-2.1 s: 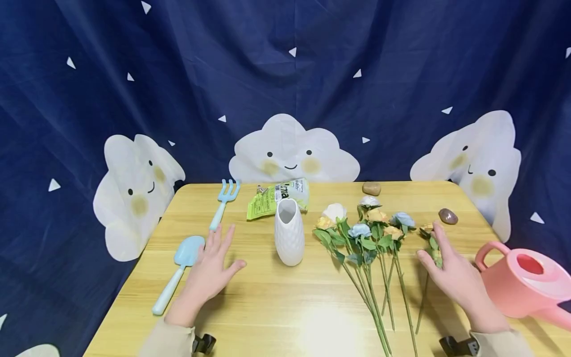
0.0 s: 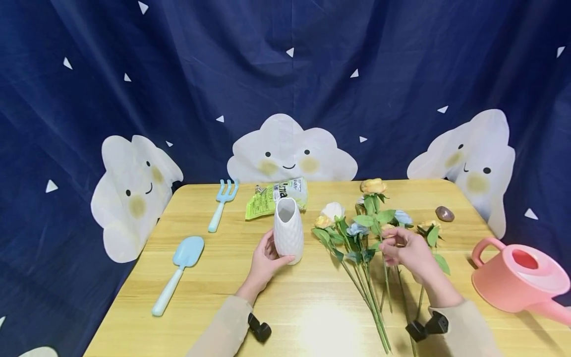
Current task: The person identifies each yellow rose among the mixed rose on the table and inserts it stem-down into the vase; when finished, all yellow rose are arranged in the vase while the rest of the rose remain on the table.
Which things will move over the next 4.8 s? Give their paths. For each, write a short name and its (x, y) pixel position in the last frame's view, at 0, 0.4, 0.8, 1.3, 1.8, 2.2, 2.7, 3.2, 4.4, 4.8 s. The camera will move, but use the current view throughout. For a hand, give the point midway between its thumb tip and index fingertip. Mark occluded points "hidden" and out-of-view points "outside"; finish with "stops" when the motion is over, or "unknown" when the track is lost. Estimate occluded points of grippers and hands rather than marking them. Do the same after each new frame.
yellow rose: (378, 220) (358, 196) (329, 160) (303, 114) (284, 139) (272, 159) (267, 176) (278, 199) stops
yellow rose: (391, 232) (391, 232) (391, 232) (391, 232) (391, 232) (391, 232) (391, 232) (391, 232) (391, 232) (391, 255)
right hand: (380, 241) (357, 218) (327, 185) (298, 149) (284, 170) (281, 188) (280, 200) (304, 205) (398, 256) (398, 268)

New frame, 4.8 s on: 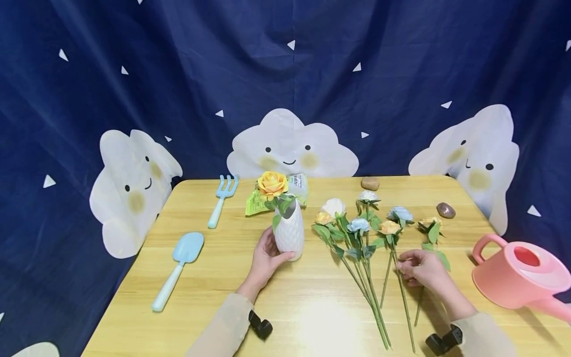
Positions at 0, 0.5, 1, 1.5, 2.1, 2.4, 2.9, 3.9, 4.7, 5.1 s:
yellow rose: (395, 255) (396, 253) (395, 235) (379, 210) (342, 157) (334, 126) (316, 125) (287, 170) (289, 179) (289, 179)
right hand: (398, 265) (399, 267) (397, 250) (376, 224) (337, 173) (326, 144) (309, 141) (289, 189) (330, 225) (344, 248)

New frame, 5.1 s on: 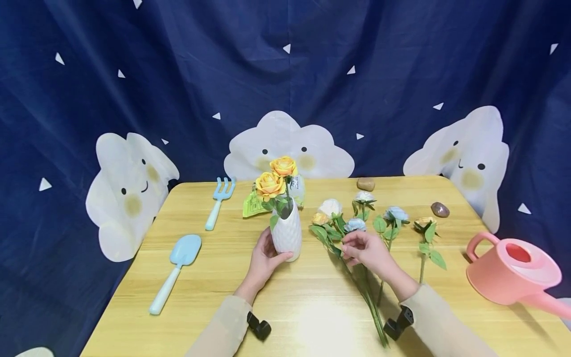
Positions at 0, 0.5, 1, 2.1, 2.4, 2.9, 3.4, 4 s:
yellow rose: (331, 241) (331, 241) (331, 243) (323, 232) (326, 222) (333, 184) (343, 144) (331, 137)
right hand: (341, 247) (343, 260) (340, 265) (332, 255) (332, 247) (329, 210) (325, 167) (310, 167)

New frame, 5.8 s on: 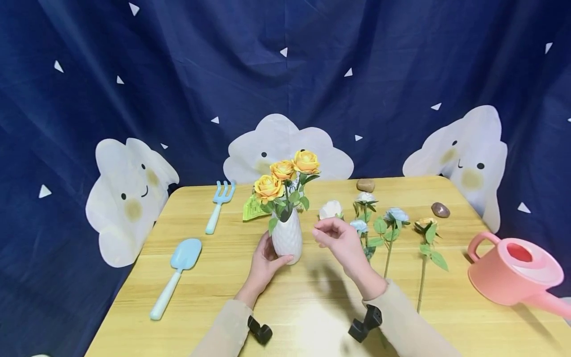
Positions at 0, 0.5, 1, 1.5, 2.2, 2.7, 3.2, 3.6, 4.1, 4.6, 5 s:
yellow rose: (426, 246) (426, 246) (426, 246) (426, 246) (426, 250) (419, 247) (417, 230) (397, 212) (365, 188) (359, 166) (364, 144)
right hand: (313, 231) (354, 242) (408, 250) (427, 276) (423, 274) (419, 273) (414, 258) (392, 244) (353, 220) (335, 194) (331, 174)

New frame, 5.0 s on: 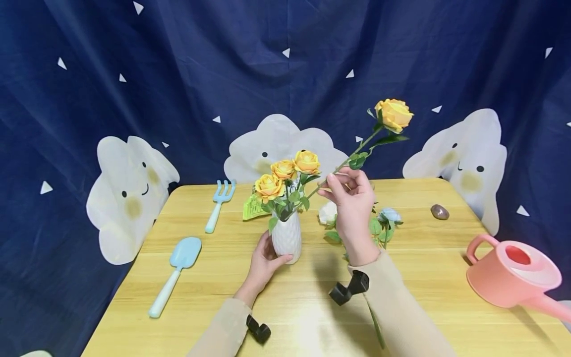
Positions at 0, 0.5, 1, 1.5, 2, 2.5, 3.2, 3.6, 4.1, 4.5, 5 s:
yellow rose: (365, 145) (341, 150) (332, 158) (336, 168) (339, 175) (333, 181) (319, 189) (319, 188) (320, 189) (318, 184) (318, 181)
right hand: (331, 174) (315, 181) (307, 190) (305, 197) (310, 194) (304, 200) (307, 221) (342, 207) (327, 196) (312, 192) (307, 190)

